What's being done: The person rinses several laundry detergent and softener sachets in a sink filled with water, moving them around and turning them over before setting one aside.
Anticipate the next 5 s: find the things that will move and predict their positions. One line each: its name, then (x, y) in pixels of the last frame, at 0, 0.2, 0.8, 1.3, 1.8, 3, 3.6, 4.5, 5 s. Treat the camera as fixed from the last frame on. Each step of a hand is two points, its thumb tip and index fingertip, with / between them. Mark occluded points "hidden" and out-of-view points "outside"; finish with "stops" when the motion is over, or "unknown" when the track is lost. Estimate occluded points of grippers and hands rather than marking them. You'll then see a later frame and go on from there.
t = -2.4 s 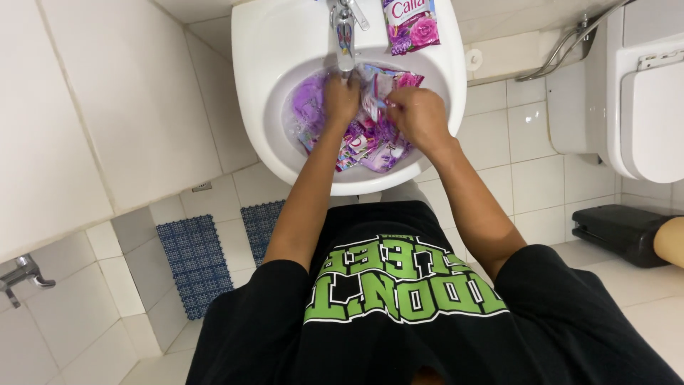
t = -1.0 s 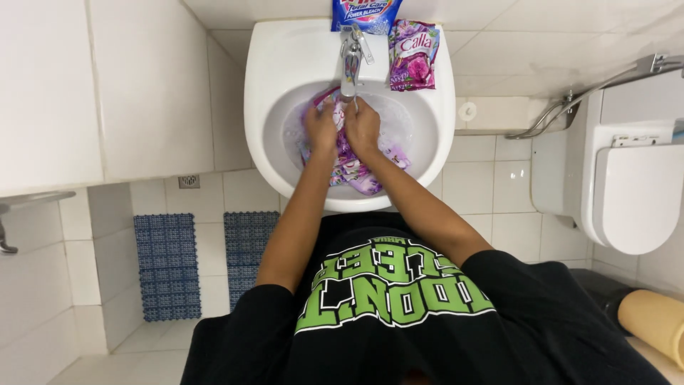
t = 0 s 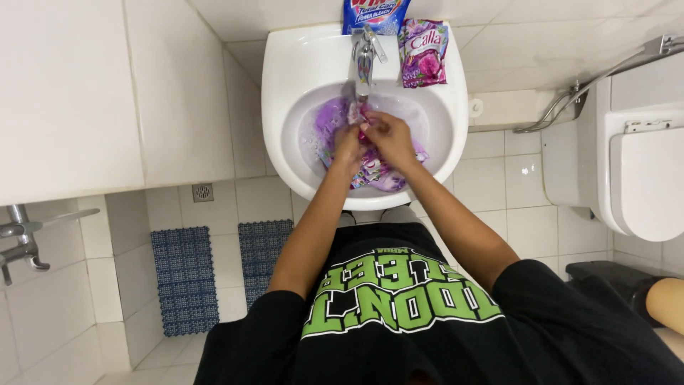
pink Calla sachet: (361, 118) (364, 117) (373, 110) (395, 117) (438, 42) (425, 51) stops
left hand: (361, 124)/(371, 123) (364, 127)/(360, 123) (370, 117)/(360, 124) (357, 167)/(336, 137) (341, 166)/(343, 158) (340, 90)/(341, 100) (351, 102)/(349, 105) (346, 96)/(356, 98) (346, 109)/(347, 100)
right hand: (363, 129)/(366, 113) (362, 114)/(371, 108) (372, 117)/(374, 101) (405, 125)/(390, 115) (434, 36)/outside (361, 97)/(355, 96) (366, 92)/(367, 101) (360, 114)/(358, 108) (370, 119)/(369, 105)

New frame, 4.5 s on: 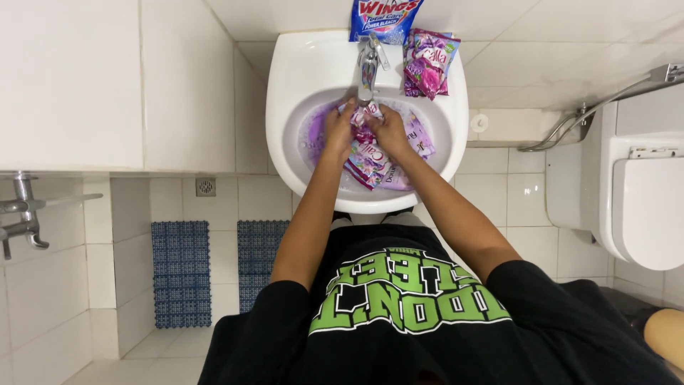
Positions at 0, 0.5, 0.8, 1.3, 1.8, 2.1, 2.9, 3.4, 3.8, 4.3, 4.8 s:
pink Calla sachet: (366, 120) (361, 126) (360, 120) (360, 119) (385, 134) (400, 112) (448, 53) stops
pink Calla sachet: hidden hidden hidden hidden hidden (374, 142) (373, 144) (366, 123) (365, 116) (365, 116) (360, 120)
left hand: (352, 99)/(362, 102) (351, 112)/(353, 104) (357, 101)/(352, 100) (350, 96)/(344, 107) (394, 124)/(390, 123) (367, 104)/(368, 107) (371, 134)/(360, 129) (362, 110)/(362, 99) (360, 114)/(355, 119) (359, 107)/(358, 106) (356, 105)/(358, 102)
right hand: (365, 117)/(363, 111) (374, 123)/(374, 110) (368, 109)/(365, 109) (364, 115)/(364, 111) (386, 138)/(392, 110) (413, 120)/(417, 110) (372, 59)/(381, 60) (393, 76)/(394, 73) (364, 133)/(381, 107) (374, 103)/(379, 98) (377, 103)/(377, 109)

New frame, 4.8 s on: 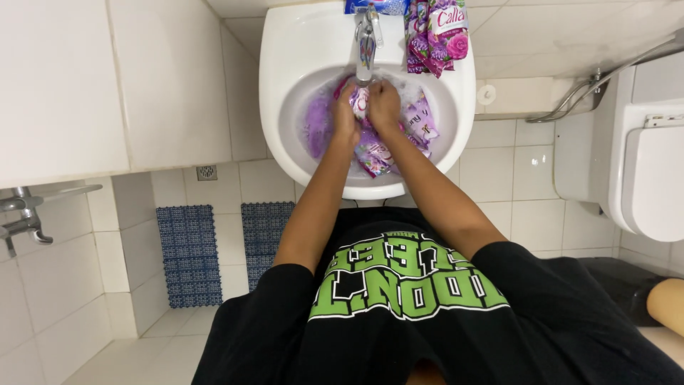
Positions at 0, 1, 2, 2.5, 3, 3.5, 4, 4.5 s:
pink Calla sachet: (358, 102) (366, 111) (344, 102) (358, 99) (375, 119) (438, 19) stops
pink Calla sachet: (375, 153) (375, 153) (375, 153) (375, 153) (375, 153) (375, 153) (397, 131) (364, 120)
left hand: (353, 86)/(356, 82) (354, 85)/(361, 87) (333, 84)/(329, 83) (345, 75)/(339, 72) (322, 88)/(323, 104) (350, 96)/(346, 101) (396, 160)/(393, 114) (366, 115)/(360, 112)
right hand: (375, 83)/(375, 89) (363, 101)/(381, 75) (342, 88)/(343, 92) (368, 102)/(363, 109) (389, 123)/(394, 122) (444, 27)/(459, 14) (447, 47)/(452, 41) (372, 108)/(376, 92)

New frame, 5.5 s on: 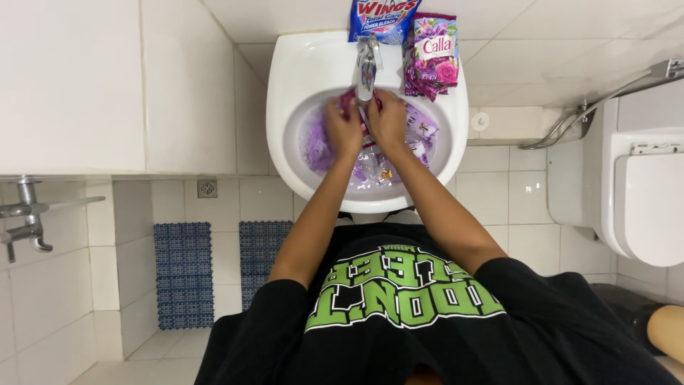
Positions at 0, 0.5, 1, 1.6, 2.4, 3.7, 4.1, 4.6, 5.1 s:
pink Calla sachet: (358, 115) (351, 126) (354, 116) (359, 118) (344, 114) (368, 113) (361, 124) (367, 121) (355, 113)
left hand: (352, 101)/(337, 102) (343, 102)/(380, 111) (346, 99)/(351, 96) (350, 98)/(347, 122) (337, 95)/(334, 97) (356, 98)/(368, 102) (350, 95)/(377, 112) (358, 105)/(369, 107) (346, 87)/(347, 103)
right hand: (372, 100)/(371, 99) (348, 128)/(359, 102) (366, 103)/(361, 95) (364, 101)/(364, 101) (354, 102)/(352, 97) (374, 119)/(373, 108) (365, 141)/(367, 124) (374, 117)/(379, 101) (361, 103)/(360, 100)

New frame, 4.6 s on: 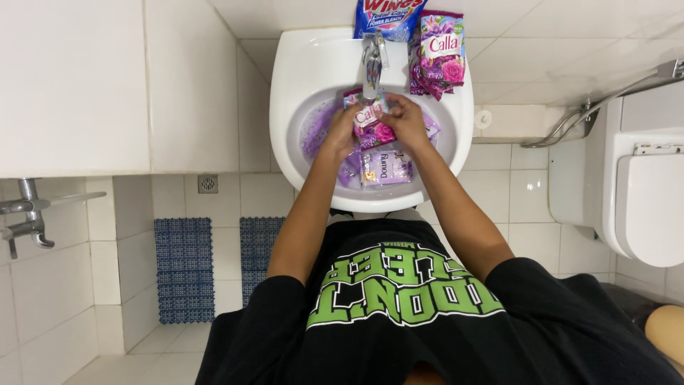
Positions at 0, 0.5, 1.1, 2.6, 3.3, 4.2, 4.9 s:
pink Calla sachet: (370, 119) (358, 111) (408, 123) (448, 46) stops
lilac Downy sachet: (385, 167) (385, 167) (385, 167) (366, 112) (371, 120) (374, 119) (363, 109)
left hand: (360, 102)/(371, 105) (349, 84)/(349, 101) (371, 109)/(366, 123) (361, 92)/(362, 92) (355, 90)/(364, 92) (362, 96)/(357, 95) (351, 101)/(349, 106)
right hand: (377, 115)/(382, 98) (363, 100)/(362, 97) (412, 141)/(416, 110) (371, 106)/(366, 99) (370, 110)/(375, 100) (376, 94)/(371, 102) (364, 92)/(363, 95)

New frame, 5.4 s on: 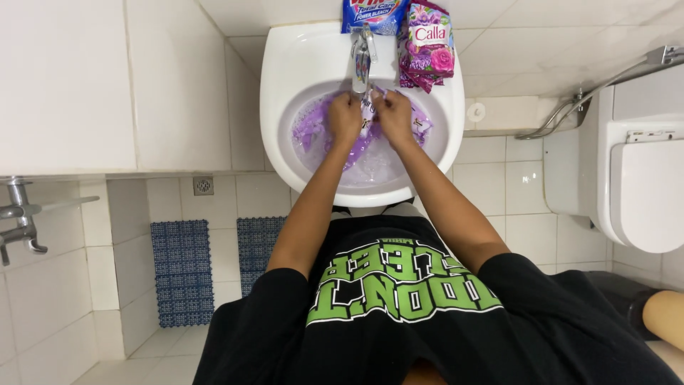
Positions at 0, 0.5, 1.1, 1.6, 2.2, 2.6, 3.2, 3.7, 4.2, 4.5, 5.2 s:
lilac Downy sachet: (368, 111) (379, 110) (440, 61) (433, 34) stops
lilac Downy sachet: (420, 123) (420, 121) (420, 120) (422, 124) (385, 109) (362, 121) (362, 114) (359, 113) (375, 108) (366, 116) (365, 120)
left hand: (356, 93)/(356, 104) (364, 101)/(365, 110) (413, 129)/(397, 107) (419, 138)/(389, 103) (380, 123)/(377, 115) (349, 102)/(349, 101) (358, 103)/(364, 108) (350, 98)/(358, 106) (350, 87)/(354, 77) (347, 84)/(352, 90) (351, 102)/(351, 91)
right hand: (373, 94)/(369, 99) (384, 115)/(393, 90) (449, 58)/(464, 30) (443, 26)/(467, 0) (382, 98)/(371, 104) (357, 106)/(350, 101) (363, 104)/(361, 109) (366, 93)/(362, 94) (380, 101)/(382, 95) (365, 103)/(364, 98) (370, 116)/(371, 95)

